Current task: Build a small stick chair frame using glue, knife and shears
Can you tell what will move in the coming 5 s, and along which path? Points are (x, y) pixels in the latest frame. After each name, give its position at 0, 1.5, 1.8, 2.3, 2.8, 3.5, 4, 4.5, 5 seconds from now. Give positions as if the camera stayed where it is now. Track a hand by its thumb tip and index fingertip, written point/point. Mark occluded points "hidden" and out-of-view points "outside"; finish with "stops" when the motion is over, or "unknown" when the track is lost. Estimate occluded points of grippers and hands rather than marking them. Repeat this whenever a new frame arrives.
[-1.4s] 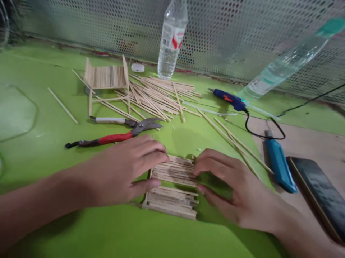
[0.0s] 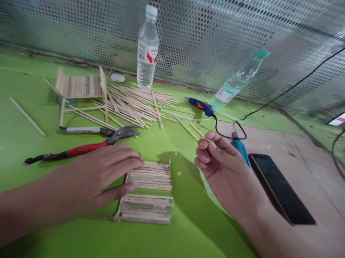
slatted stick chair panel with a gap and two long legs: (147, 191) (147, 191) (147, 191) (147, 191) (146, 191) (143, 195) (151, 160) (156, 188) (152, 199)
left hand: (130, 184)/(144, 165) (131, 184)/(144, 165) (132, 183)/(144, 165) (134, 183)/(143, 165) (133, 176)/(142, 161) (129, 180)/(137, 167) (131, 160)/(141, 148) (148, 202)/(153, 180) (152, 208)/(152, 182)
right hand: (206, 142)/(208, 137) (201, 150)/(207, 139) (201, 143)/(203, 139) (198, 145)/(202, 139) (192, 152)/(192, 144) (196, 148)/(192, 145) (197, 148)/(174, 149) (165, 181)/(165, 160) (155, 196)/(164, 173)

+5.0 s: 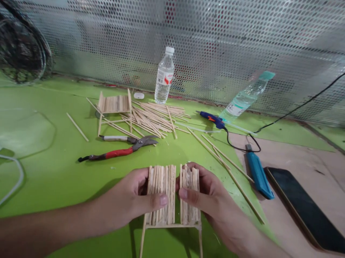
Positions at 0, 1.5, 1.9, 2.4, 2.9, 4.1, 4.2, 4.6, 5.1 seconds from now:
slatted stick chair panel with a gap and two long legs: (172, 198) (173, 198) (173, 198) (172, 199) (173, 211) (169, 209) stops
left hand: (174, 204)/(170, 185) (175, 203)/(174, 182) (174, 203)/(173, 182) (174, 204)/(174, 183) (174, 212)/(174, 194) (174, 233)/(174, 192) (174, 234)/(174, 190) (171, 236)/(171, 190) unknown
right hand: (177, 193)/(182, 177) (174, 190)/(180, 181) (175, 190)/(179, 179) (175, 192)/(178, 179) (180, 178)/(181, 179) (179, 178)/(182, 182) (179, 178)/(182, 182) (178, 178)/(181, 182) (178, 181)/(180, 181)

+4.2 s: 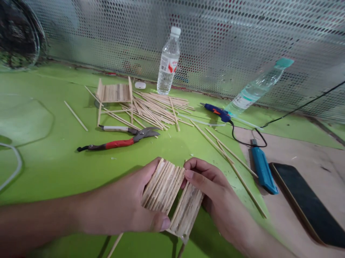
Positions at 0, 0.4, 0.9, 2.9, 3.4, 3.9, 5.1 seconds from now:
slatted stick chair panel with a gap and two long legs: (171, 201) (172, 201) (171, 201) (167, 196) (167, 198) (167, 197) (167, 194)
right hand: (182, 171)/(185, 175) (182, 170)/(184, 174) (181, 174)/(183, 173) (174, 185)/(178, 185) (171, 191)/(178, 191) (169, 191)/(176, 191) (170, 185)/(177, 188)

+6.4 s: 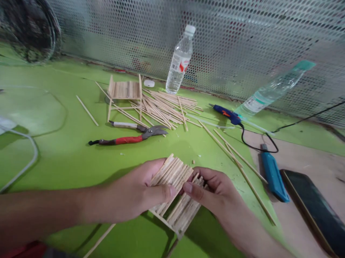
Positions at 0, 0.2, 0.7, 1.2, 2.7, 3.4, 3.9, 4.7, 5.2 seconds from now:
slatted stick chair panel with a gap and two long legs: (176, 196) (176, 197) (174, 195) (177, 192) (181, 180) (180, 182) stops
left hand: (183, 191)/(189, 175) (182, 189)/(188, 177) (182, 186)/(185, 171) (187, 186)/(184, 169) (183, 193)/(187, 168) (183, 194)/(184, 169) (185, 195)/(186, 171) (186, 201)/(187, 182) (188, 206)/(189, 189)
right hand: (180, 187)/(184, 189) (180, 185)/(182, 188) (179, 183)/(185, 189) (181, 189)/(183, 176) (179, 189)/(175, 170) (178, 193)/(172, 175) (180, 193)/(171, 175) (181, 186)/(177, 169) (180, 190)/(175, 175)

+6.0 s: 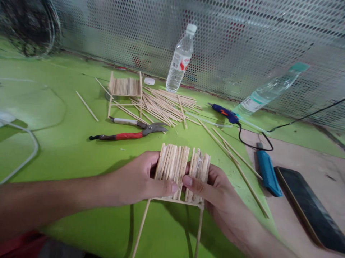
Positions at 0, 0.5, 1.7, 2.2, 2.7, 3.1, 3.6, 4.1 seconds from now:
slatted stick chair panel with a gap and two long legs: (181, 176) (180, 175) (157, 135) (158, 136) (157, 140) (158, 146) (157, 151) (162, 162)
blue hot glue gun: (226, 113) (226, 113) (228, 114) (230, 108) (235, 104) (253, 126) (242, 137) (244, 142)
left hand: (183, 197)/(187, 179) (187, 190)/(186, 176) (158, 124)/(155, 123) (158, 126)/(152, 128) (158, 122)/(151, 126) (160, 127)/(152, 130) (161, 129)/(164, 127) (169, 139)/(166, 143)
right hand: (182, 179)/(177, 165) (184, 177)/(177, 161) (221, 108)/(225, 108) (223, 106)/(227, 108) (227, 114)/(235, 116) (233, 133)/(250, 142) (225, 144)/(235, 149) (232, 147)/(241, 143)

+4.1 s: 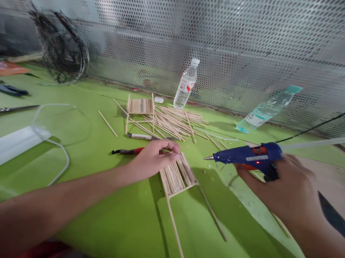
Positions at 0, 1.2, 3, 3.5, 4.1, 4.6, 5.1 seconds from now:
slatted stick chair panel with a gap and two long legs: (177, 176) (176, 182) (176, 181) (175, 180) (176, 179) (175, 179) (174, 187)
blue hot glue gun: (252, 157) (215, 172) hidden (214, 174) (214, 173) (216, 171) (228, 167)
left hand: (183, 154)/(180, 157) (176, 183)/(189, 172) (174, 192)/(180, 179) (174, 193)/(181, 178) (174, 196)/(183, 177) (174, 201)/(183, 165) (178, 173)/(181, 158)
right hand: (242, 161)/(250, 158) (216, 175)/(229, 181) unknown

